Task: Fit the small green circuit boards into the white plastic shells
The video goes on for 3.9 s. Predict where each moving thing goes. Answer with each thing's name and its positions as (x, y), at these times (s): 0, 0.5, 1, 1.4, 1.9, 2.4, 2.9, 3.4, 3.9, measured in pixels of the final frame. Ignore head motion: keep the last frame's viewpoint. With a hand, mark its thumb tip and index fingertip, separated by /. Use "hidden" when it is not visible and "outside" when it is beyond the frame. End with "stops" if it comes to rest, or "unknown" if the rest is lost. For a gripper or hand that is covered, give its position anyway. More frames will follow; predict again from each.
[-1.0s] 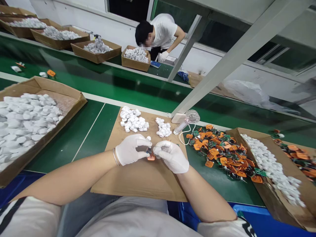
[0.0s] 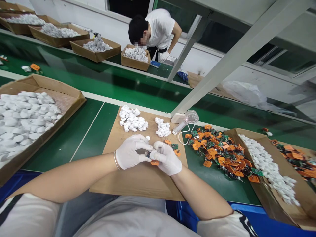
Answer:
white plastic shell: (153, 155) (152, 156) (152, 155) (151, 157) (152, 159) (151, 159) (152, 158) (152, 160) (151, 164)
left hand: (152, 156)/(153, 150) (153, 160)/(153, 151) (151, 157)/(153, 148) (153, 160)/(153, 152) (152, 158)/(155, 152) (154, 157)/(157, 151) (153, 157)/(159, 150) (153, 160)/(153, 155) (154, 165)/(153, 160)
right hand: (151, 154)/(158, 150) (150, 156)/(157, 149) (154, 154)/(153, 148) (150, 160)/(151, 151) (155, 157)/(155, 148) (154, 158)/(154, 149) (157, 154)/(154, 148) (153, 162)/(149, 152) (151, 172)/(150, 160)

